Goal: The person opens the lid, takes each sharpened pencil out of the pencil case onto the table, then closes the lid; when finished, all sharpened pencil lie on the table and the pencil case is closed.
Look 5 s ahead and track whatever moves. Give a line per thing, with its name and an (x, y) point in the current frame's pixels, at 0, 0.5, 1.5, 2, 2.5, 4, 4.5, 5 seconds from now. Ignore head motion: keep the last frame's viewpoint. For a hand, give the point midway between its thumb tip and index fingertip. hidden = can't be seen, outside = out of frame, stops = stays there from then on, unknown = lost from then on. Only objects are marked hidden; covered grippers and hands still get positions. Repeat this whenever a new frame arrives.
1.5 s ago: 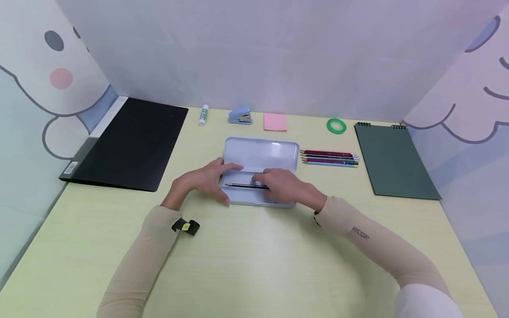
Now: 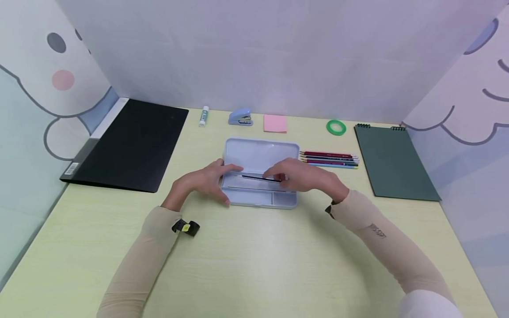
dark striped pencil: (269, 179) (290, 171) (331, 172) (331, 169) stops
right hand: (272, 184) (301, 177) (342, 175) (340, 170) (341, 166) (257, 190) stops

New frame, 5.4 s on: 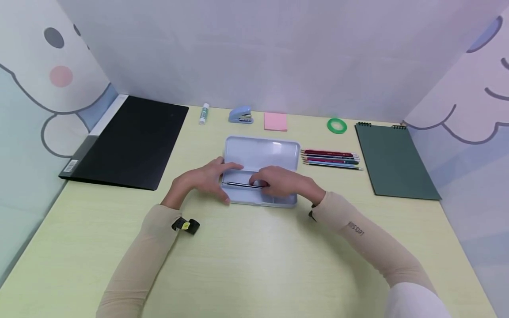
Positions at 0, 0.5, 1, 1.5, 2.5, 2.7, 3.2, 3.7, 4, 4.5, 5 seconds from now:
dark striped pencil: (253, 185) (252, 184) (254, 180) (274, 175) (329, 171) (329, 171) (330, 168) stops
right hand: (255, 189) (254, 189) (258, 183) (281, 178) (337, 174) (337, 171) (338, 168) (341, 165) (337, 162) (304, 147) (293, 142)

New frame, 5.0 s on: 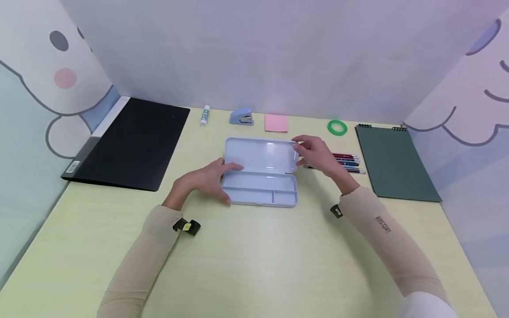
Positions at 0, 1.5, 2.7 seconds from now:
light blue pencil case: (260, 172) (262, 186) hidden
left hand: (235, 186) (250, 168) unknown
right hand: (294, 144) (290, 178) unknown

